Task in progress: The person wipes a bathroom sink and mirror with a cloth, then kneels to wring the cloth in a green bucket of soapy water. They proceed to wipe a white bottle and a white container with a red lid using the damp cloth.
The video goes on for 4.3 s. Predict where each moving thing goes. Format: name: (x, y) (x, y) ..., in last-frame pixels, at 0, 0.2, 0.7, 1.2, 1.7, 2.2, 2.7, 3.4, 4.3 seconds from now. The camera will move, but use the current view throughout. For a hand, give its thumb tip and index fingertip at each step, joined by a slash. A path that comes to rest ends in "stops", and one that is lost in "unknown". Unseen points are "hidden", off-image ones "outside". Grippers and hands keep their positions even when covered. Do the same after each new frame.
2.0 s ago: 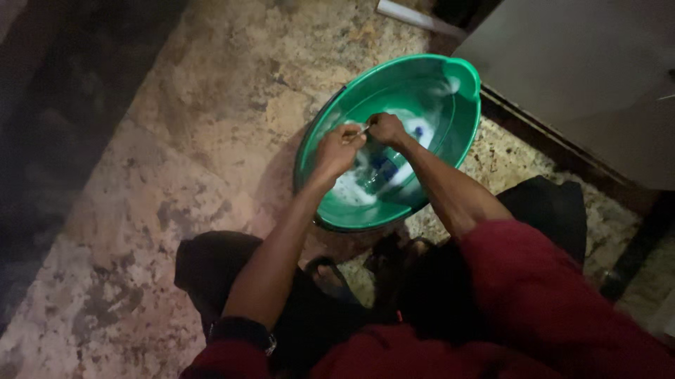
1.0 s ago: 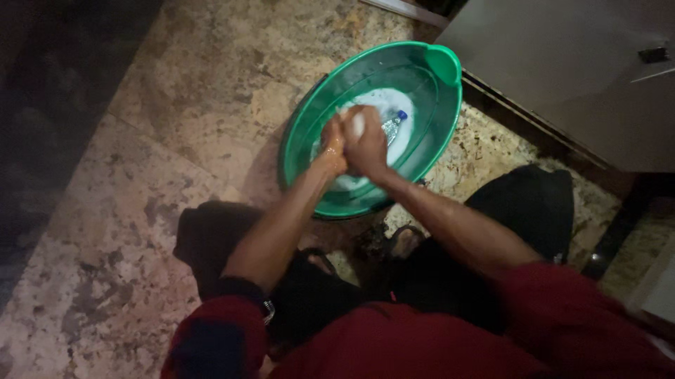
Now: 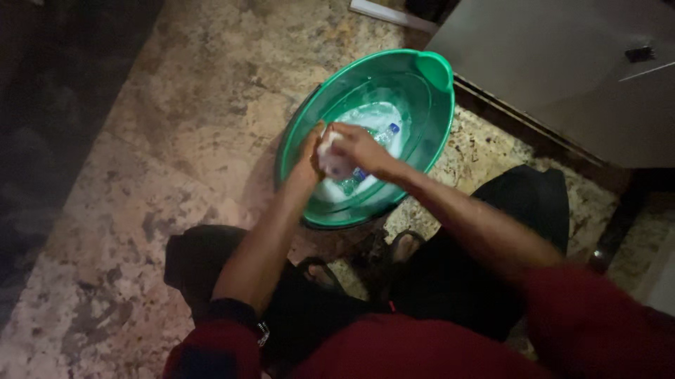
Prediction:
white cloth: (332, 154) (340, 137) (346, 127) (370, 120) (347, 131) (374, 104) (346, 114) (380, 90) (362, 138)
left hand: (320, 121)/(337, 130) (347, 126)/(351, 131) (337, 109)/(334, 103) (343, 126)/(334, 116) (359, 129)/(346, 100) (357, 133)/(351, 110) (352, 129)/(345, 95) (376, 145)/(369, 112) (371, 159)/(368, 146)
right hand: (335, 148)/(329, 140) (335, 142)/(338, 136) (345, 108)/(341, 104) (326, 145)/(321, 124) (353, 123)/(345, 126) (408, 86)/(405, 70) (351, 143)/(340, 79) (388, 81)/(390, 52) (367, 149)/(355, 121)

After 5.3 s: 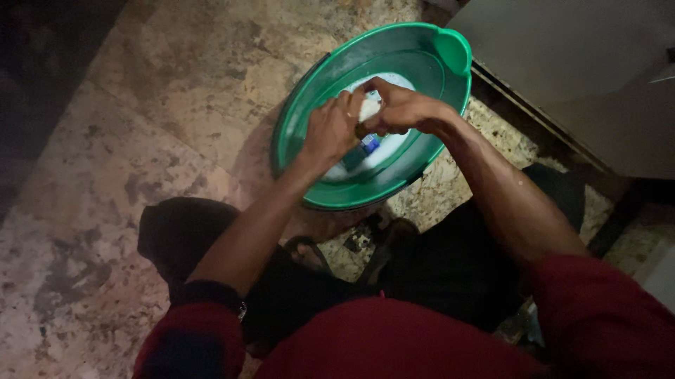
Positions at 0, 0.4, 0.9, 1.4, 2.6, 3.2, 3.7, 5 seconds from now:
white cloth: (368, 108) (345, 125) (358, 122) (361, 122) (357, 123) (359, 124) (354, 125) (361, 129)
left hand: (359, 128)/(358, 92) (364, 126)/(360, 126) (361, 133)/(348, 125) (355, 121)/(352, 113) (356, 128)/(350, 122) (350, 123)/(353, 106) (360, 144)/(354, 142) (360, 129)/(351, 122)
right hand: (362, 131)/(360, 93) (373, 117)/(343, 86) (368, 128)/(365, 113) (365, 140)/(363, 130) (366, 123)/(356, 108) (363, 138)/(361, 122) (358, 126)/(351, 110) (366, 138)/(362, 124)

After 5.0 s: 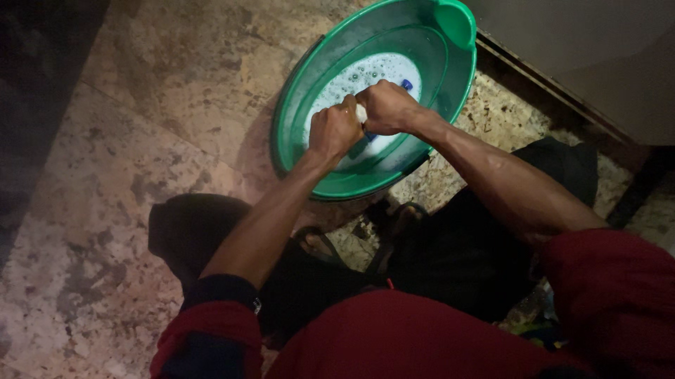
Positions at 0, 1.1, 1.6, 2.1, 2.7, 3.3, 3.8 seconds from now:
white cloth: (361, 114) outside (587, 96) outside (663, 283) (669, 268) (632, 241)
green plastic bucket: (374, 98) (374, 98) (374, 98) (374, 98) (401, 94) (294, 133) (355, 167)
left hand: (360, 114)/(350, 108) (466, 25)/outside (671, 56)/outside outside (475, 100)/(487, 79) (380, 69)/(376, 50) (587, 266)/(624, 225)
right hand: (366, 123)/(362, 109) outside/(537, 1) unknown

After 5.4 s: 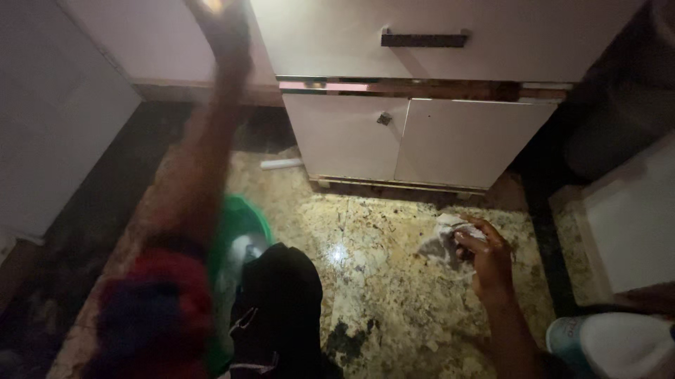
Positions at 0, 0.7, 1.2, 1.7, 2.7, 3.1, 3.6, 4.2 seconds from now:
white cloth: (447, 241) (451, 238) (472, 229) (475, 230) (563, 269) (437, 240) (507, 201) (415, 229)
white jug with blue cap: (617, 345) (617, 345) (617, 345) (617, 345) (495, 282) (431, 246) (422, 229) (415, 209)
right hand: (460, 234)/(460, 218) (470, 236)/(470, 220) (485, 230)/(493, 211) (509, 232)/(518, 230) (598, 253)/(606, 232) (450, 268)/(465, 241) (478, 235)/(494, 224) (413, 230)/(420, 210)

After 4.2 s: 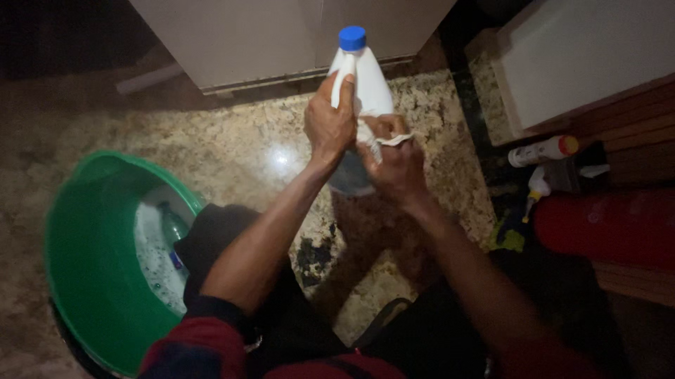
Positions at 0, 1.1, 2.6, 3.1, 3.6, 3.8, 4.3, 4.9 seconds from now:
white cloth: (374, 137) (421, 103) (407, 103) (384, 134) (386, 133) (381, 138) (403, 118) (437, 86)
white jug with blue cap: (359, 107) (379, 159) (357, 116) (350, 90) (320, 114) (339, 100) (352, 117) (391, 128)
left hand: (351, 79)/(345, 73) (370, 104)/(373, 101) (339, 84)/(342, 84) (351, 90)/(345, 67) (350, 108)/(359, 89) (336, 97)/(315, 83) (353, 97)/(344, 93) (397, 152)/(386, 112)
right hand: (371, 138)/(376, 113) (412, 112)/(414, 93) (395, 126)/(410, 91) (394, 135)/(392, 109) (386, 134)/(397, 110) (371, 142)/(385, 121) (406, 107)/(415, 97) (438, 90)/(447, 81)

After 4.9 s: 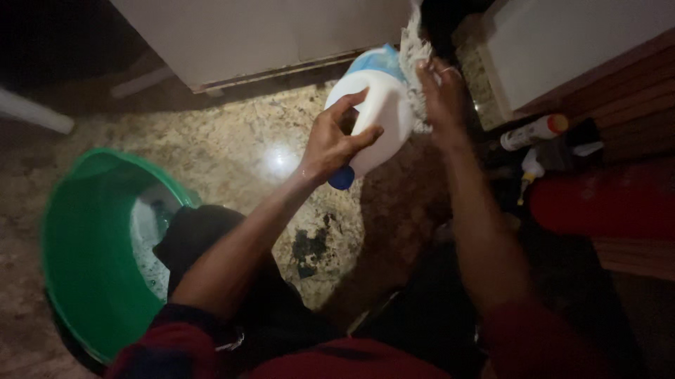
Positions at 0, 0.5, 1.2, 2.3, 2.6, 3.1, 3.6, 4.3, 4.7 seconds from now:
white cloth: (416, 68) (405, 62) (379, 55) (388, 83) (345, 138) (358, 105) (413, 91) (438, 66) (370, 116)
white jug with blue cap: (370, 111) (375, 119) (352, 87) (366, 95) (330, 77) (367, 112) (377, 112) (390, 109) (353, 83)
left hand: (374, 131)/(363, 94) (373, 158)/(377, 113) (324, 83)/(318, 71) (358, 90)/(347, 71) (311, 63)/(308, 54) (320, 82)/(355, 107) (392, 148)/(384, 104) (381, 146)/(373, 101) (344, 91)/(325, 71)
right hand: (416, 72)/(426, 63) (406, 82)/(410, 59) (401, 71)/(405, 44) (379, 91)/(385, 73) (346, 140)/(340, 119) (360, 121)/(368, 103) (416, 74)/(422, 65) (443, 69)/(449, 57) (366, 125)/(363, 101)

